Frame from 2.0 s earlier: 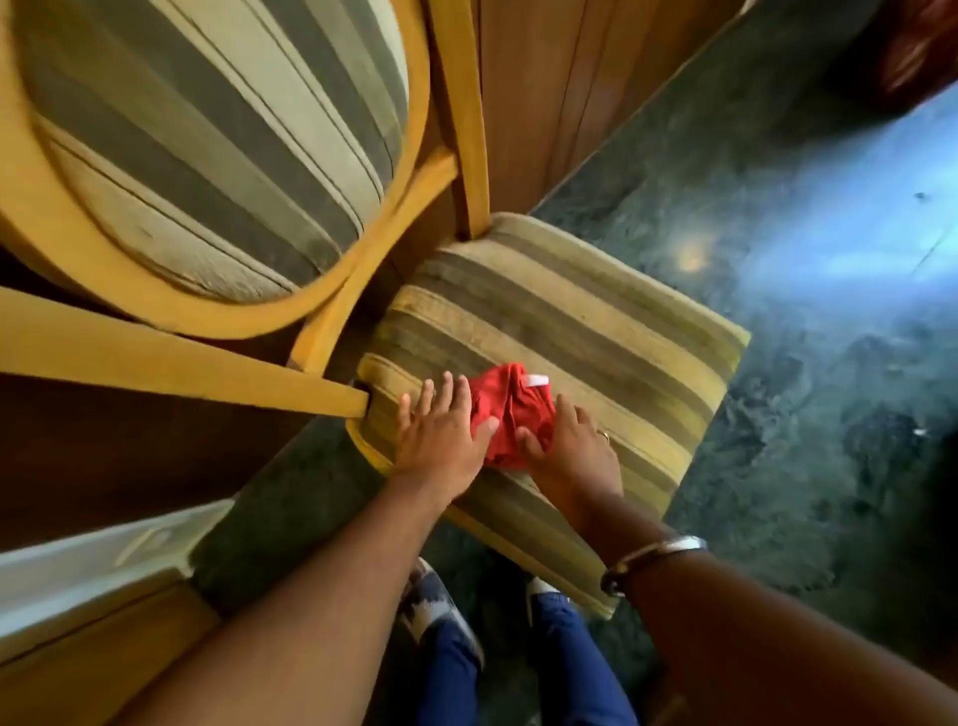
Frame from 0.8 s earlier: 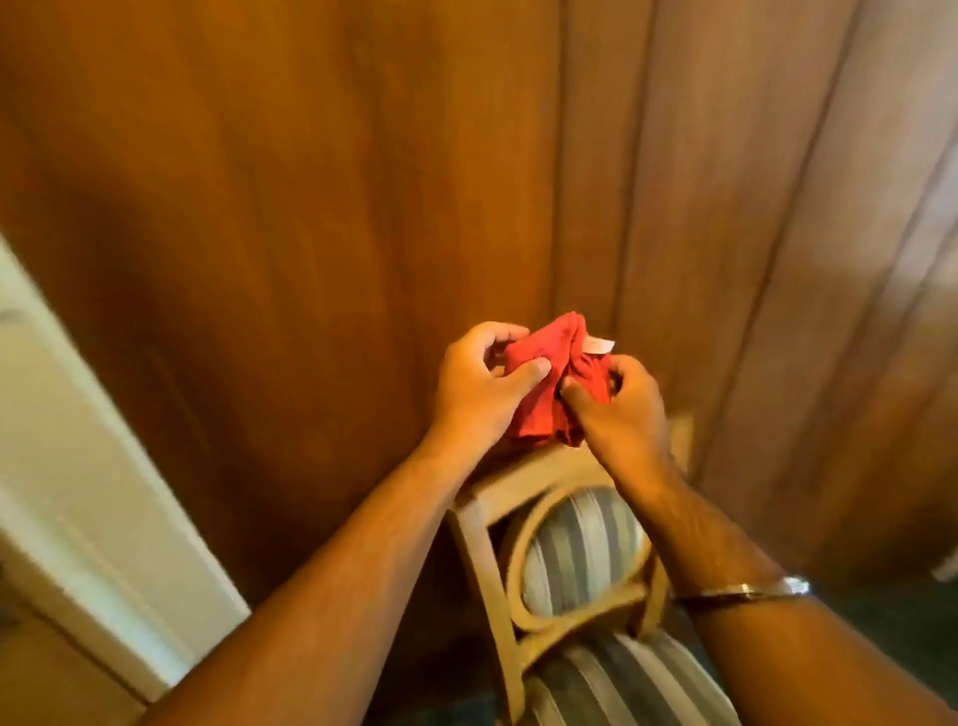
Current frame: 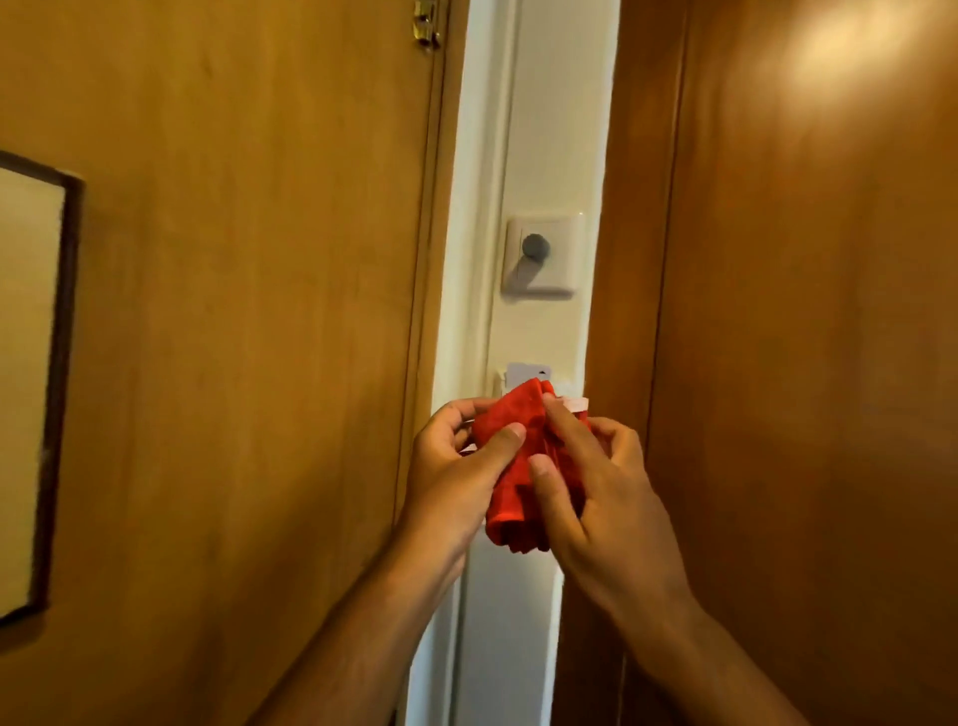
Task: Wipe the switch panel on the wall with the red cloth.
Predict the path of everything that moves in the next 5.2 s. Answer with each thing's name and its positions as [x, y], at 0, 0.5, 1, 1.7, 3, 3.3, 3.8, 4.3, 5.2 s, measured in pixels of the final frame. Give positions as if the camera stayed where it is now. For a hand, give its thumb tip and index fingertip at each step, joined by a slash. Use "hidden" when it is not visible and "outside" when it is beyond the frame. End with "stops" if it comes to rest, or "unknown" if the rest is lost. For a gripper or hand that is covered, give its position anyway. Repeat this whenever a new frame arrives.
red cloth: [531, 461] [551, 435] [542, 446] [522, 424] [561, 425] [559, 405] [576, 418] [571, 421] [569, 438]
left hand: [524, 419]/[501, 397] [520, 433]/[524, 399] [516, 433]/[483, 387] stops
right hand: [536, 460]/[551, 390] [530, 474]/[540, 388] [529, 493]/[535, 416] [521, 454]/[524, 417] [569, 471]/[550, 422] [563, 449]/[550, 396] [574, 459]/[567, 409] [575, 460]/[564, 405] [576, 479]/[563, 427]

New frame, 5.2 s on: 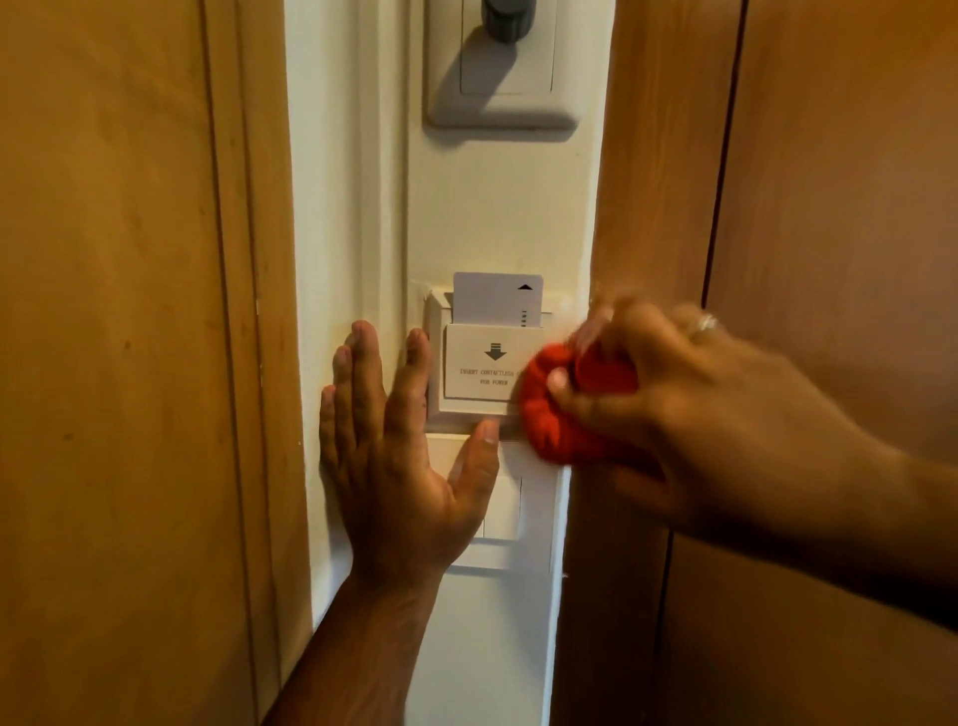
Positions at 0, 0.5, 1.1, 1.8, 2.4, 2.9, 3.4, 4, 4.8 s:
red cloth: [581, 401] [579, 399] [589, 401] [535, 388] [478, 344] [520, 380] [508, 358] [538, 343] [595, 308]
right hand: [606, 474]/[564, 383] [608, 464]/[562, 367] [619, 473]/[581, 377] [577, 445]/[534, 380] [523, 417]/[470, 330] [593, 470]/[502, 355] [554, 433]/[484, 334] [611, 418]/[538, 334] [625, 399]/[581, 304]

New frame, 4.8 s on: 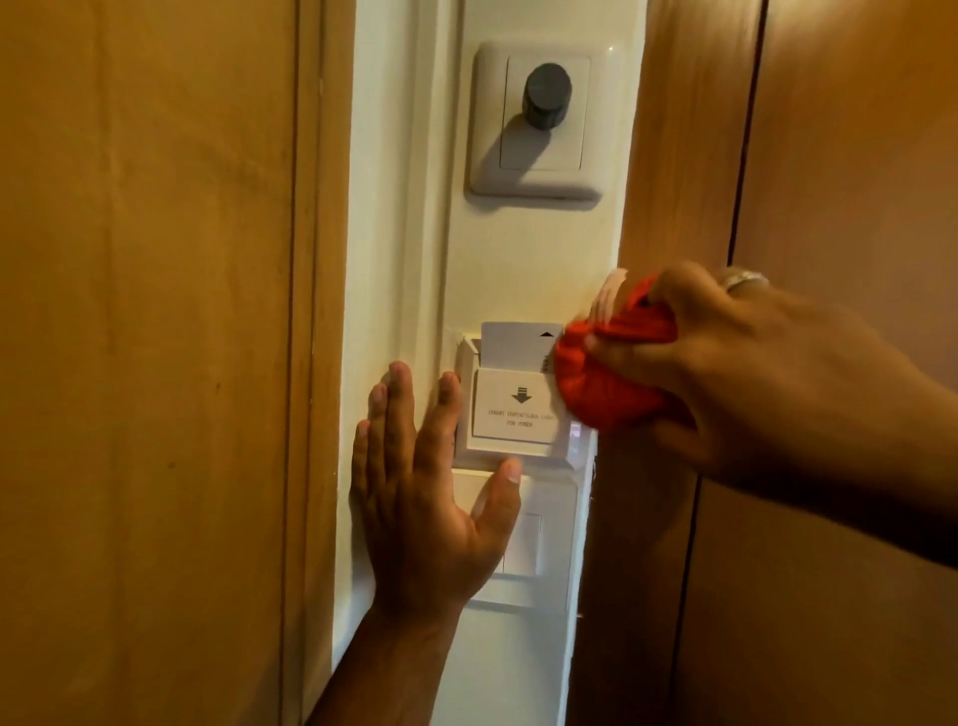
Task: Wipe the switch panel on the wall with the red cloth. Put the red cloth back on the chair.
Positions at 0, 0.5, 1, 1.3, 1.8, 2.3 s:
red cloth: [617, 359] [539, 411] [797, 465] outside outside hidden
left hand: [507, 446]/[439, 368] [514, 452]/[442, 370] [570, 445]/[497, 359] outside outside unknown
right hand: [644, 446]/[603, 354] [579, 468]/[527, 389] [856, 564]/[739, 437] outside outside unknown

